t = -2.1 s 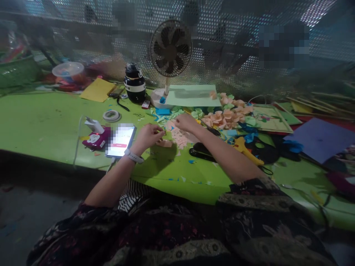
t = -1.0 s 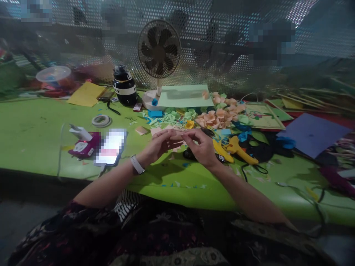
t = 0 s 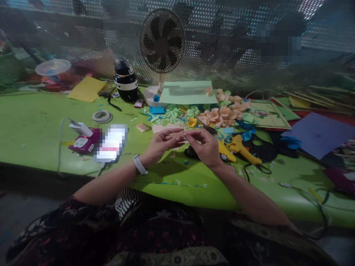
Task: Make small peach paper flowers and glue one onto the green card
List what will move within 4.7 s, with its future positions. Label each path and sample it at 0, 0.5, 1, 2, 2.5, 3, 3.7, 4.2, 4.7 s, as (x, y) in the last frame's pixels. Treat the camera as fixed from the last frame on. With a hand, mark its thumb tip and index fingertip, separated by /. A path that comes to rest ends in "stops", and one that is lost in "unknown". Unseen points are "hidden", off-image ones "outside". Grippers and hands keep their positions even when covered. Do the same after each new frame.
left hand: (182, 138)/(183, 130) (182, 138)/(183, 131) (182, 137)/(181, 129) (180, 135)/(177, 125) (181, 137)/(178, 127) (180, 137)/(176, 125) (181, 134)/(177, 138) (178, 132)/(176, 136) (182, 138)/(180, 141)
right hand: (186, 136)/(186, 136) (186, 136)/(186, 136) (183, 135)/(190, 137) (184, 137)/(186, 143) (185, 136)/(189, 142) (186, 134)/(189, 140) (182, 140)/(186, 145) (185, 144)/(180, 140) (184, 142)/(180, 142)

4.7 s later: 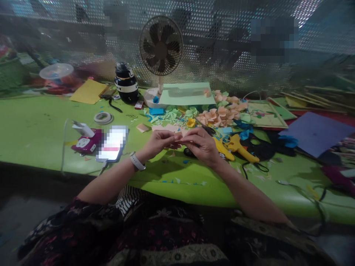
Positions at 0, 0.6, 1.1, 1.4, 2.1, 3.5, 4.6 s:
black-handled scissors: (208, 130) (208, 130) (208, 130) (208, 130) (208, 130) (209, 130) (195, 127)
small peach paper piece: (179, 137) (181, 135) (182, 135) (182, 135) (181, 138) (177, 134) (173, 127)
left hand: (181, 137)/(179, 140) (181, 138)/(185, 139) (181, 139)/(185, 141) (181, 138)/(183, 142) (185, 144)/(181, 150) (179, 134)/(177, 135) (173, 125)/(171, 129)
right hand: (183, 141)/(179, 142) (184, 135)/(185, 137) (183, 136)/(184, 139) (183, 135)/(188, 137) (182, 137)/(186, 142) (209, 132)/(210, 132) (195, 134)/(196, 133)

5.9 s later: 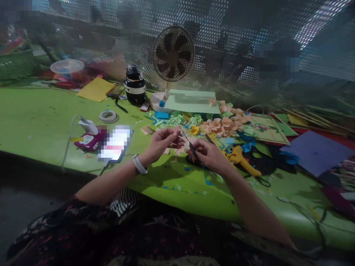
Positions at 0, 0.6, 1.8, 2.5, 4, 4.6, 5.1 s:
black-handled scissors: (190, 145) (190, 145) (192, 145) (197, 143) (210, 139) (217, 140) (217, 140)
small peach paper piece: (179, 132) (179, 131) (179, 133) (178, 132) (177, 132) (184, 140) (189, 140)
left hand: (180, 133)/(178, 136) (178, 129)/(176, 134) (179, 132)/(176, 135) (178, 130)/(175, 133) (177, 135)/(178, 124) (182, 139)/(186, 131) (183, 140)/(186, 136)
right hand: (184, 152)/(192, 152) (184, 152)/(193, 153) (185, 152)/(195, 153) (191, 150)/(199, 151) (208, 135)/(210, 137) (187, 145)/(187, 140) (190, 142)/(188, 143)

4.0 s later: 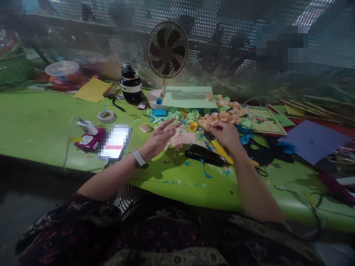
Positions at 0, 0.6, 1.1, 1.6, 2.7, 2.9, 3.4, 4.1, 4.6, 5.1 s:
black-handled scissors: (207, 133) (214, 133) (214, 133) (214, 133) (209, 132) (209, 132) (211, 135) (206, 121) (201, 127) (195, 136)
small peach paper piece: (175, 129) (182, 135) (186, 135) (186, 135) (181, 137) (180, 136) (178, 133) (180, 135) (184, 141) (185, 141)
left hand: (175, 131)/(175, 120) (180, 135)/(184, 126) (181, 136)/(184, 131) (183, 139)/(182, 128) (184, 137)/(182, 142) (183, 135)/(181, 141) (181, 133)/(180, 138) (183, 137)/(182, 143) (185, 142)/(183, 148) (186, 144)/(184, 149)
right hand: (206, 130)/(208, 132) (185, 140)/(185, 135) (187, 137)/(186, 139) (187, 137)/(188, 136) (202, 129)/(202, 130) (210, 135)/(212, 136) (214, 138)/(216, 139) (200, 134)/(202, 129) (191, 141)/(199, 131) (188, 143)/(196, 133)

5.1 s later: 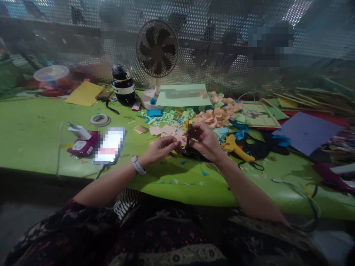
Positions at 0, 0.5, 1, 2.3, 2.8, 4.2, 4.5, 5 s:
small peach paper piece: (180, 140) (175, 133) (165, 126) (171, 129) stops
left hand: (180, 143)/(179, 149) (176, 133)/(175, 138) (166, 125)/(167, 128) (172, 130)/(172, 133) stops
right hand: (182, 142)/(190, 131) (181, 142)/(188, 135) (177, 146)/(186, 142) (179, 148)/(187, 143) (179, 147)/(187, 144) (180, 147)/(190, 145) stops

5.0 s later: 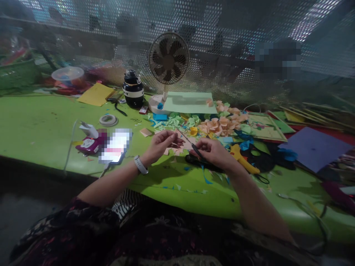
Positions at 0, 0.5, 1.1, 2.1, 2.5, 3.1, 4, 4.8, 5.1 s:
black-handled scissors: (192, 145) (192, 144) (193, 144) (210, 139) hidden hidden (211, 141) stops
small peach paper piece: (176, 134) (176, 133) (176, 133) (175, 136) (186, 139) (197, 131) (181, 150) stops
small peach paper petal: (166, 151) (166, 151) (166, 151) (166, 151) (164, 150) (162, 149) (177, 153) (179, 148) (179, 150)
left hand: (178, 134)/(177, 138) (176, 132)/(175, 136) (176, 132)/(175, 136) (177, 137)/(177, 126) (181, 144)/(178, 119) (162, 152)/(156, 146) (178, 154)/(180, 156) (180, 149)/(183, 146) (180, 151)/(182, 149)
right hand: (187, 153)/(196, 152) (188, 152)/(197, 152) (189, 151)/(198, 151) (210, 140)/(214, 143) (191, 138)/(191, 142) (200, 133)/(202, 138) (181, 151)/(186, 154) stops

